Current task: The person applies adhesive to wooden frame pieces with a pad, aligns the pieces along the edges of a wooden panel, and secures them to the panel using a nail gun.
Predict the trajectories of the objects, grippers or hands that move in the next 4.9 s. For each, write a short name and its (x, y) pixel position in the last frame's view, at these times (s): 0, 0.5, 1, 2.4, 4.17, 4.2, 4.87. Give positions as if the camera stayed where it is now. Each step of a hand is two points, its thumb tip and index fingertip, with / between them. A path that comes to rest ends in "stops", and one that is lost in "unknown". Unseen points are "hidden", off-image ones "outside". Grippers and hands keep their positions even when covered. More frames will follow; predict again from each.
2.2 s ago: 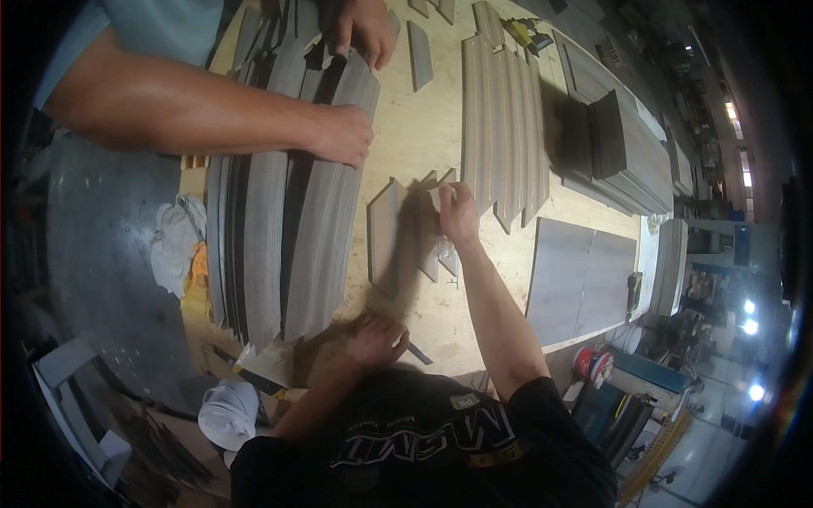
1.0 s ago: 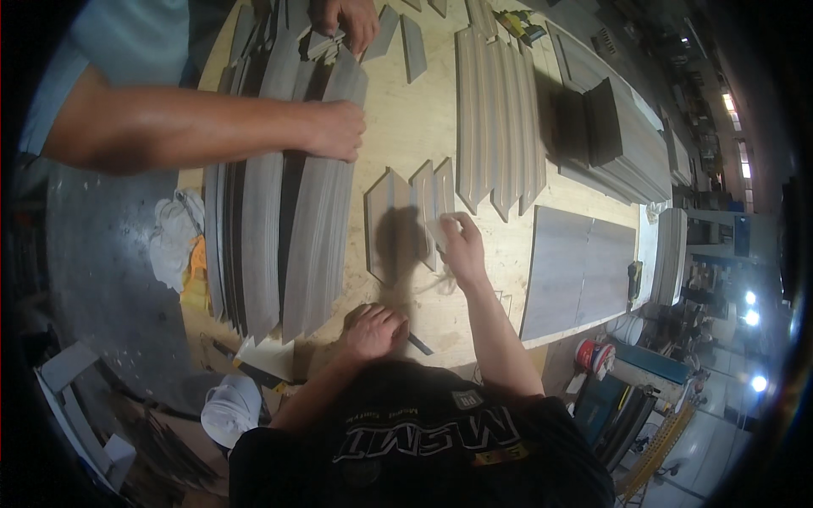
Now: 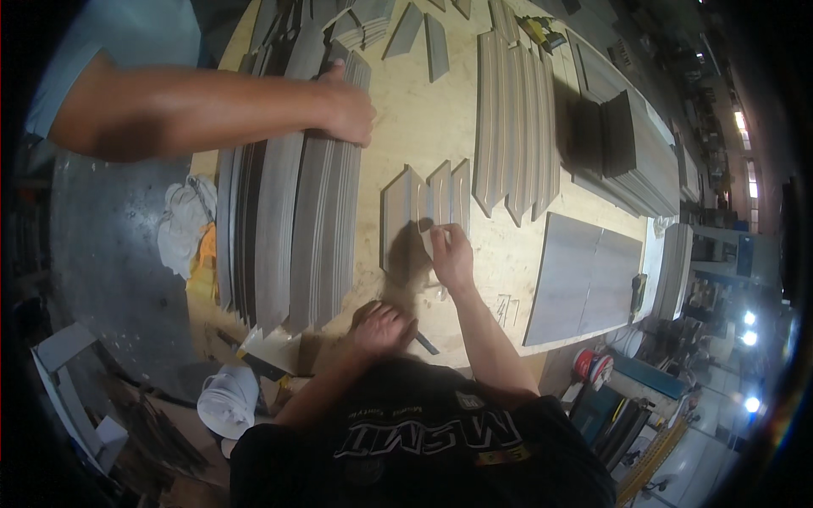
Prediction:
small white glue bag: (429, 243) (426, 272) (412, 207) (412, 281) (437, 308) (440, 308) (351, 397)
left hand: (411, 323)/(405, 322) (413, 322)/(407, 320) (413, 320)/(411, 319) (412, 325)/(411, 317) (432, 335)/(426, 315) (438, 337)/(432, 315) (374, 428)/(355, 418)
right hand: (435, 228)/(438, 228) (430, 260)/(435, 260) (418, 191)/(418, 198) (418, 267)/(422, 265) (429, 321)/(423, 294) (432, 318)/(426, 293) (349, 400)/(333, 386)

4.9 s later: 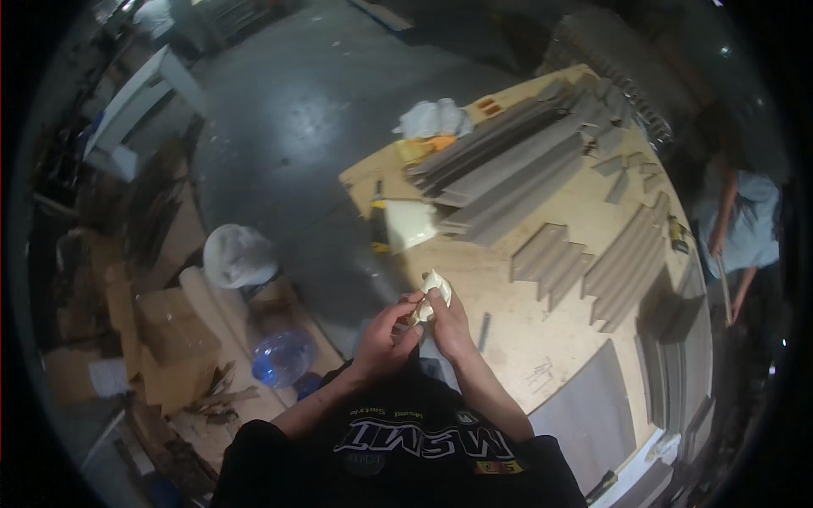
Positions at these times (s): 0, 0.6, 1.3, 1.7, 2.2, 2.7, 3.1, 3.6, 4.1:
small white glue bag: (433, 291) (261, 267) (279, 98) (353, 39) (462, 20) (529, 24) (573, 22) (615, 58) (645, 98)
left hand: (418, 329)/(416, 307) (270, 289)/(271, 284) (269, 128)/(269, 126) (317, 51)/(324, 52) (415, 19)/(429, 19) (481, 15)/(487, 18) (525, 24)/(525, 28) (585, 46)/(586, 50) (634, 85)/(636, 92)
right hand: (431, 291)/(420, 280) (253, 272)/(254, 255) (275, 90)/(275, 93) (355, 30)/(351, 36) (467, 20)/(459, 22) (534, 26)/(531, 22) (574, 19)/(572, 20) (618, 61)/(613, 57) (648, 98)/(648, 101)

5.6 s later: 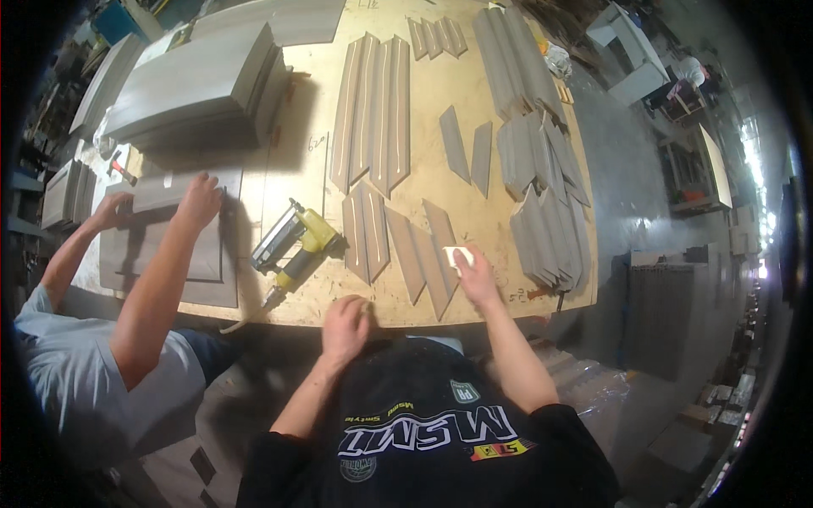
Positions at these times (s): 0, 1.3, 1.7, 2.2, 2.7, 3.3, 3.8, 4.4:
small white glue bag: (457, 257) (433, 268) (435, 289) (422, 232) (420, 226) (440, 237) (443, 243) (458, 296)
left hand: (369, 316)/(365, 300) (351, 312)/(348, 300) (350, 310)/(348, 300) (349, 309)/(348, 300) (365, 301)/(361, 296) (368, 306)/(362, 304) (347, 310)/(346, 302) (348, 309)/(347, 301)
right hand: (455, 252)/(453, 251) (423, 264)/(430, 264) (428, 289)/(436, 284) (414, 228)/(423, 225) (412, 224)/(421, 220) (433, 229)/(441, 230) (436, 237)/(444, 239) (451, 290)/(458, 290)

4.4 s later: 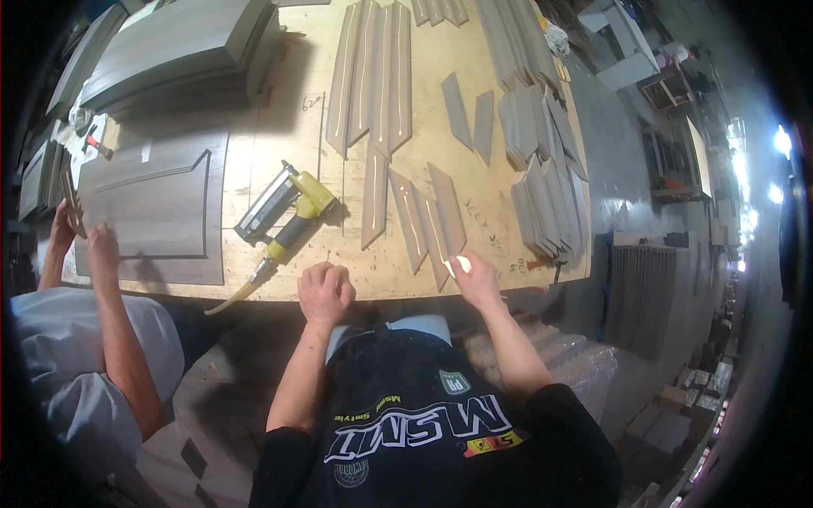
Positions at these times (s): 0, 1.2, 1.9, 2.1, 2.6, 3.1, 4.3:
small white glue bag: (459, 265) (460, 190) (470, 252) (481, 235) (437, 231) (460, 246) (499, 225)
group of three mitred wooden strips: (429, 226) (429, 226) (429, 226) (429, 226) (396, 233) (366, 240) (366, 240)
short mitred wooden strip: (456, 112) (456, 112) (456, 112) (456, 112) (456, 112) (456, 112) (439, 221)
left hand: (344, 281)/(343, 272) (346, 269)/(346, 257) (344, 281)/(343, 273) (342, 281)/(340, 272) (383, 258)/(370, 232) (413, 208)/(408, 187) (465, 182)/(451, 167)
right hand: (452, 259)/(458, 260) (455, 181)/(462, 186) (466, 247)/(472, 247) (480, 225)/(477, 231) (443, 219)/(437, 221) (471, 234)/(456, 235) (506, 209)/(494, 216)

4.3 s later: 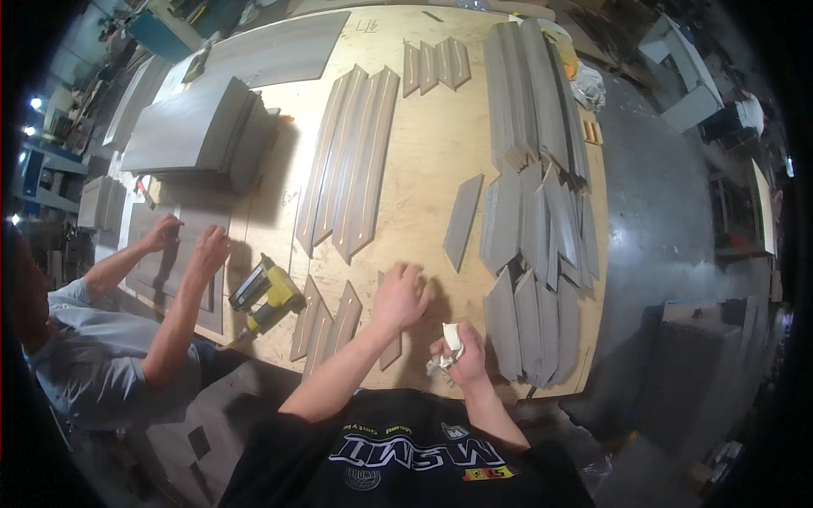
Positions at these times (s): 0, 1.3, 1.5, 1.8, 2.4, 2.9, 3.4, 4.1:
small white glue bag: (451, 340) (448, 314) (441, 317) (420, 311) (416, 308) (423, 355) (446, 353) (429, 335)
short mitred wooden strip: (389, 328) (393, 315) (380, 314) (379, 315) (383, 318) (383, 318) (382, 319) (383, 312)
short mitred wooden strip: (462, 222) (413, 334) (396, 331) (392, 337) (373, 338) stops
left hand: (430, 287)/(418, 269) (403, 357)/(414, 335) (399, 358)/(401, 333) (391, 358)/(390, 336) (386, 393)/(388, 387) (387, 393)/(388, 385) (387, 374)/(381, 358) (375, 353)/(367, 335)
right hand: (464, 324)/(449, 330) (453, 298)/(447, 302) (443, 302)/(439, 306) (417, 303)/(419, 304) (409, 301)/(419, 301) (416, 348)/(425, 347) (444, 342)/(439, 344) (437, 321)/(427, 322)

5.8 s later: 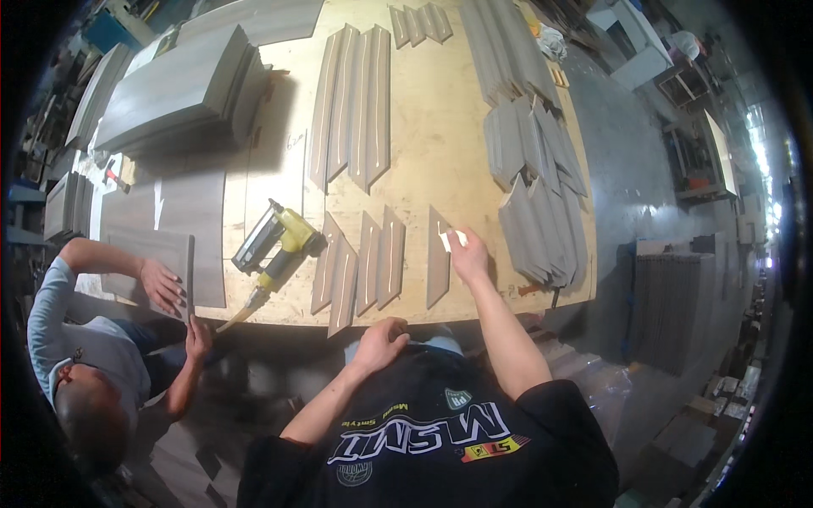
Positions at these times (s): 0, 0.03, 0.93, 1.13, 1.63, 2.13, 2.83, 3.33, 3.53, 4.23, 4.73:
small white glue bag: (451, 241) (452, 244) (474, 308) (506, 323) (596, 326) (622, 284) (619, 159) (572, 51) (526, 20) (450, 24) (450, 24)
short mitred wooden strip: (437, 258) (437, 258) (437, 258) (434, 250) (403, 244) stops
left hand: (407, 338)/(402, 324) (406, 338)/(402, 324) (427, 336)/(426, 321) (443, 297)/(446, 282) (539, 309)/(548, 305) (608, 281)/(609, 272) (637, 153)/(632, 149) (588, 42)/(582, 40) (543, 9)/(536, 9) (473, 1)/(470, 5) (464, 2)/(464, 10)
right hand: (448, 232)/(452, 235) (449, 235)/(452, 239) (482, 299)/(475, 300) (524, 315)/(514, 317) (626, 325)/(622, 317) (640, 279)/(636, 267) (631, 158)/(624, 153) (594, 46)/(586, 41) (572, 49)/(566, 47) outside outside/(442, 3)

